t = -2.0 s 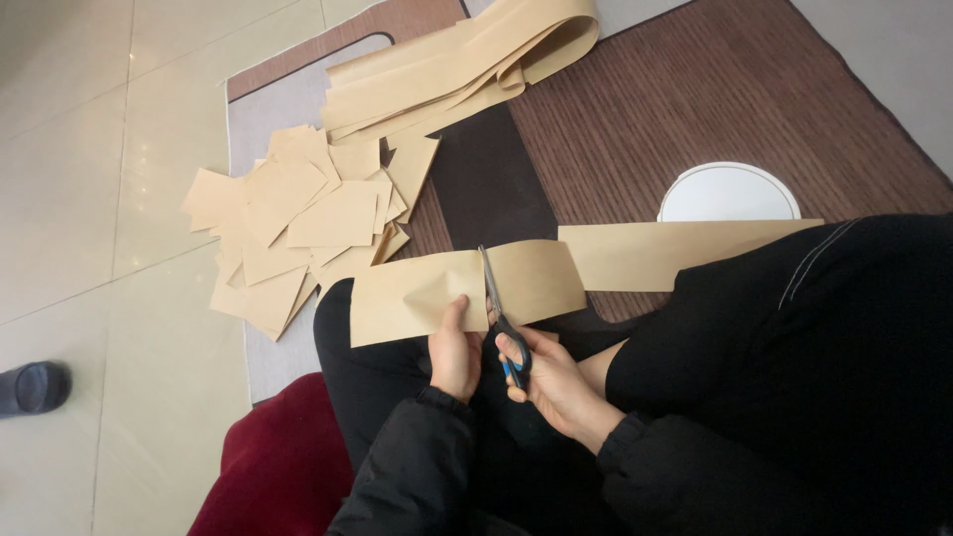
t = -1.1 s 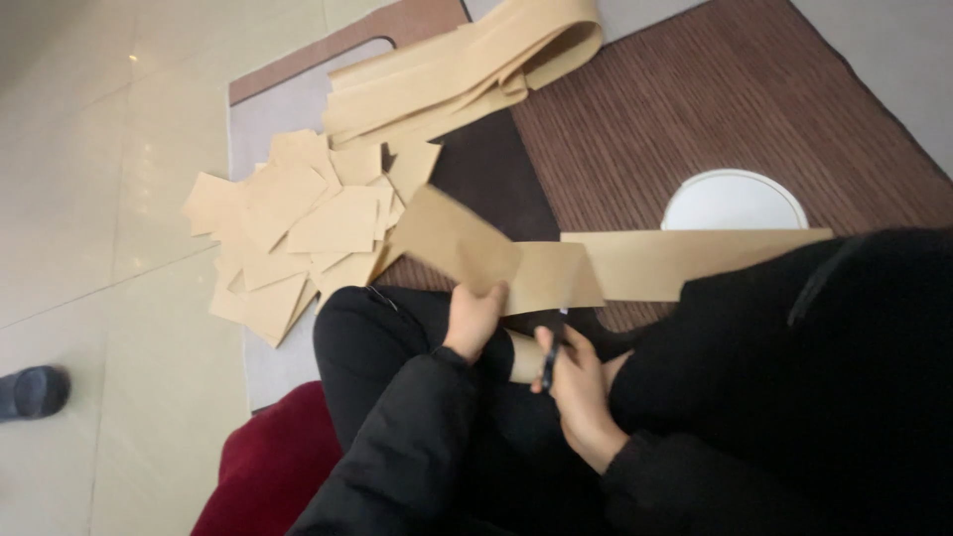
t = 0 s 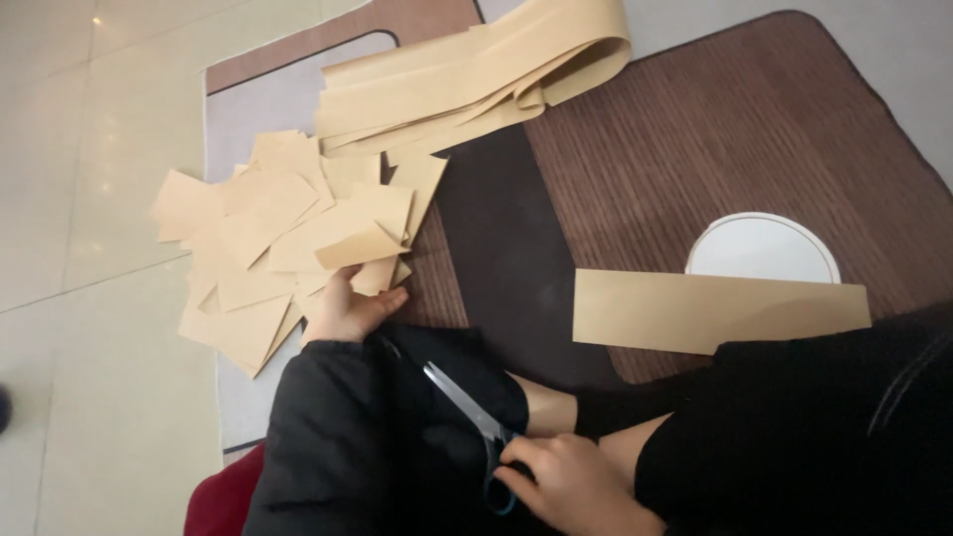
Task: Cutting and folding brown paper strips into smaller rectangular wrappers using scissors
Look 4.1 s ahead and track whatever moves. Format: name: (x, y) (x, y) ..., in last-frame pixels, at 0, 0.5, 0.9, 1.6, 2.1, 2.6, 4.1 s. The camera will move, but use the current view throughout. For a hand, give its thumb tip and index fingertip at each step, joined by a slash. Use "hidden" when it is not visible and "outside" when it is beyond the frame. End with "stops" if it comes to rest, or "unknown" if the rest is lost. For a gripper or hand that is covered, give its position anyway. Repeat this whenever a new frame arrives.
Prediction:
blue and black scissors: (490, 432) (498, 432) (513, 446) (543, 474) stops
short brown paper strip: (350, 238) (363, 252) stops
short brown paper strip: (719, 310) (719, 310) (723, 311) (637, 284) (522, 365) (481, 365) (544, 384)
left hand: (357, 266)/(372, 281) (302, 256)/(248, 242) (589, 313)/(587, 264) (511, 362)/(509, 351) (414, 402)/(410, 385) (429, 330)/(441, 302) (491, 341)/(481, 322)
right hand: (503, 475)/(506, 472) (488, 456)/(501, 462) (505, 430)/(513, 446) (588, 349)/(566, 352) (614, 307)/(658, 366) (528, 382)/(529, 390) (576, 325)/(575, 330)

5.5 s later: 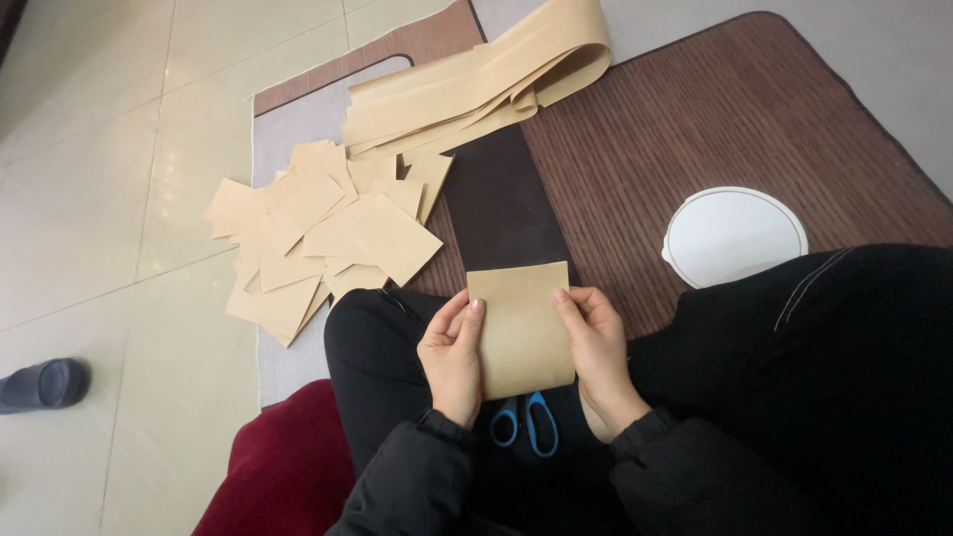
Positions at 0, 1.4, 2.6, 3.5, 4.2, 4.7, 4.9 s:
short brown paper strip: (521, 331) (528, 355) (502, 332) (503, 330) (513, 316) (528, 322) (530, 314)
left hand: (477, 303)/(467, 293) (508, 328)/(507, 317) (423, 312)/(443, 321) (429, 314)/(439, 314) (436, 313)/(448, 309) (512, 337)/(516, 321) (513, 337)/(515, 322)
right hand: (559, 292)/(555, 300) (551, 310)/(545, 278) (576, 292)/(567, 283) (578, 290)/(571, 279) (592, 283)/(591, 266) (537, 328)/(532, 309) (529, 329)/(527, 317)

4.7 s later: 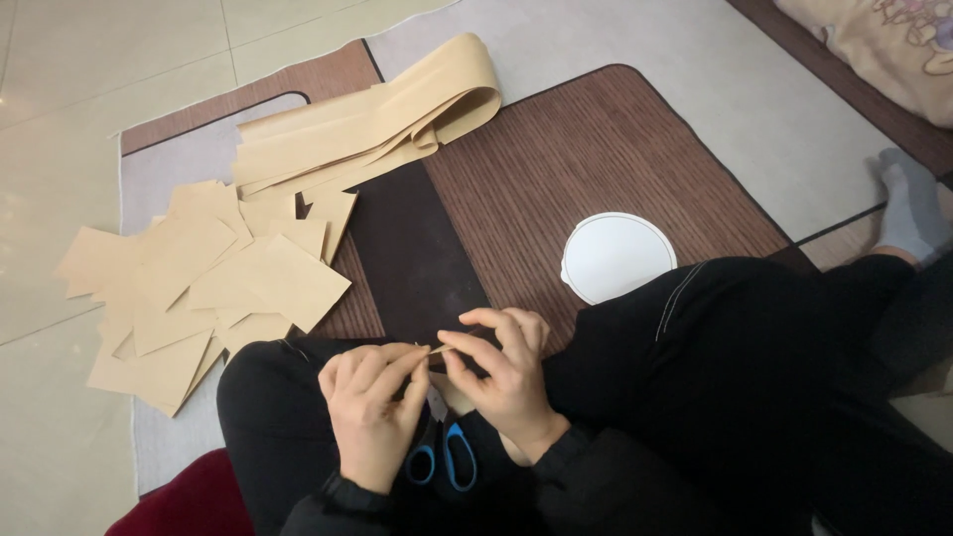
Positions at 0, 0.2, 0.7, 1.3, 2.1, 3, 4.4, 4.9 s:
short brown paper strip: (438, 351) (439, 343) (401, 339) (427, 341) (435, 330) (436, 317) (420, 343) (409, 318)
left hand: (423, 368)/(426, 352) (424, 368)/(425, 352) (365, 353)/(362, 339) (413, 362)/(412, 348) (346, 372)/(347, 358) (362, 373)/(367, 367) (360, 353)/(355, 343) (350, 358)/(355, 348)
right hand: (447, 356)/(441, 338) (439, 358)/(436, 347) (474, 329)/(473, 326) (441, 350)/(439, 349) (478, 314)/(476, 307) (480, 314)/(480, 309) (451, 354)/(460, 324) (434, 364)/(424, 374)

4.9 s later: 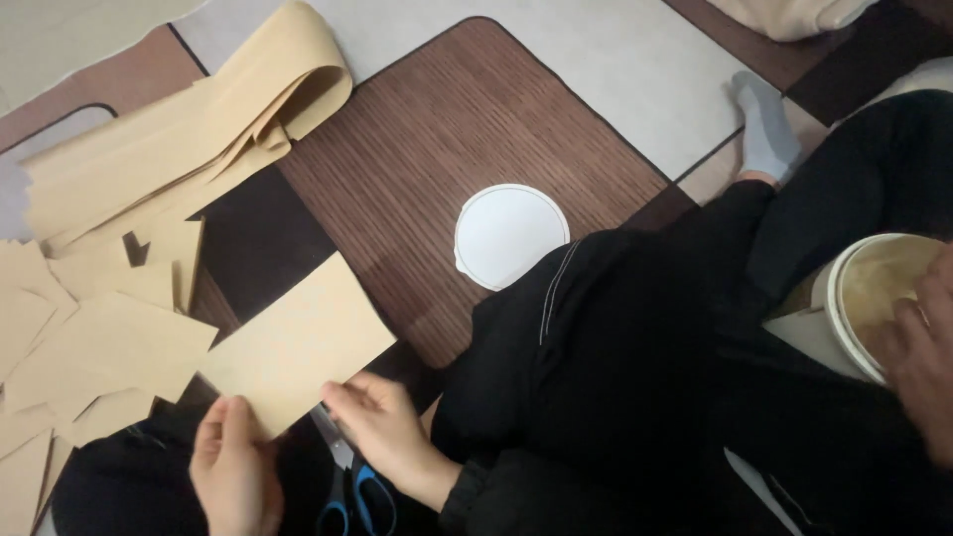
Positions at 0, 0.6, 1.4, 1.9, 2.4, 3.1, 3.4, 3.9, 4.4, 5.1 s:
blue and black scissors: (347, 466) (347, 466) (347, 466) (347, 466) (329, 464) (325, 470) (296, 487) (247, 509) (234, 495) (231, 463)
short brown paper strip: (295, 347) (261, 394) (253, 379) (253, 380) (224, 386) (228, 387) (208, 390) (183, 373) (153, 386) (205, 371)
left hand: (234, 407)/(242, 394) (342, 452)/(352, 435) (259, 429)/(274, 417) (258, 422)/(267, 413) (211, 423)/(230, 408) (208, 423)/(220, 408) (165, 438)/(195, 411) (168, 427)/(178, 427) (170, 415)/(185, 411) (210, 404)/(231, 404)
right hand: (330, 393)/(321, 406) (313, 424)/(314, 405) (330, 398)/(328, 392) (318, 435)/(333, 420) (345, 507)/(360, 469) (327, 484)/(345, 438) (323, 517)/(319, 462) (294, 530)/(288, 489) (289, 495)/(264, 482) (293, 450)/(263, 451)

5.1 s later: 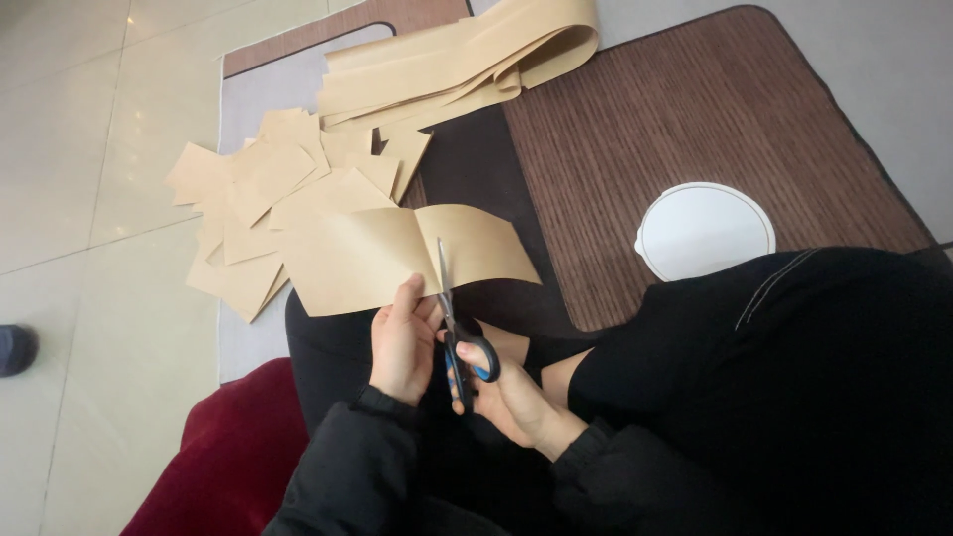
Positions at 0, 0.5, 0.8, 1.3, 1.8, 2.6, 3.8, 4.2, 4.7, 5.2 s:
blue and black scissors: (451, 328) (451, 327) (446, 326) (441, 328) (441, 329) (451, 324) (464, 320) stops
short brown paper strip: (418, 253) (421, 256) (416, 255) (410, 254) (410, 251) (426, 261) (445, 270) stops
left hand: (414, 281)/(429, 288) (417, 283)/(427, 294) (411, 283)/(425, 288) (403, 281)/(416, 287) (402, 281)/(417, 284) (416, 289)/(429, 291) (433, 287)/(449, 269) (427, 285)/(440, 265) stops
right hand: (466, 346)/(437, 337) (466, 342)/(438, 341) (462, 342)/(436, 341) (457, 346)/(435, 348) (455, 352)/(436, 350) (465, 342)/(454, 356) (475, 337)/(462, 346) (483, 335)/(463, 344) (477, 337)/(458, 338) (475, 339)/(456, 339)

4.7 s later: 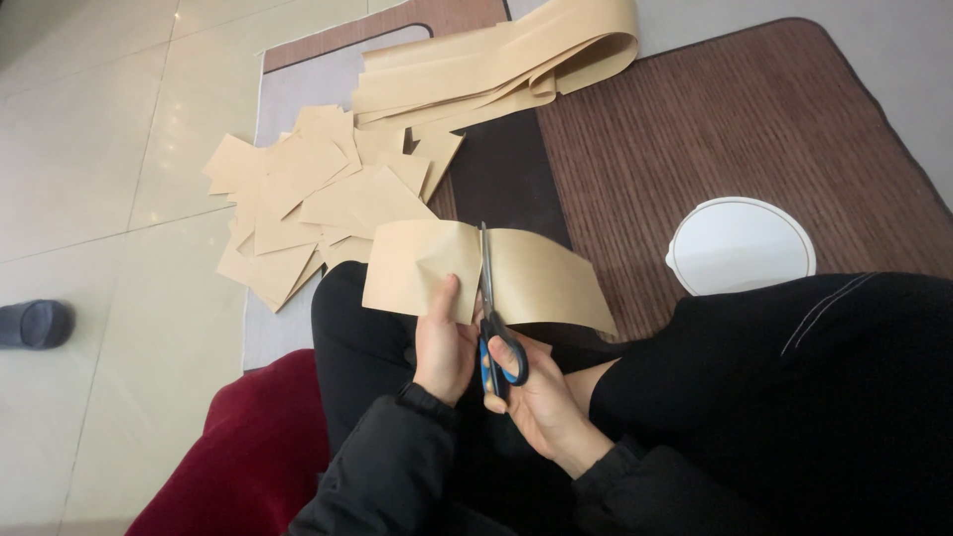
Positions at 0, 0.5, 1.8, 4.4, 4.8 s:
blue and black scissors: (490, 316) (488, 318) (507, 344) (564, 288) (564, 288)
short brown paper strip: (476, 272) (473, 273) (348, 192) (327, 192) (327, 192)
long brown paper strip: (505, 43) (505, 43) (505, 43) outside (315, 6)
left hand: (449, 283)/(463, 268) (445, 282)/(462, 270) (343, 203)/(340, 202) (269, 51)/(266, 57) outside
right hand: (500, 339)/(480, 339) (497, 341)/(478, 340) (498, 371)/(515, 352) (491, 340)/(481, 336) (464, 308)/(463, 294)

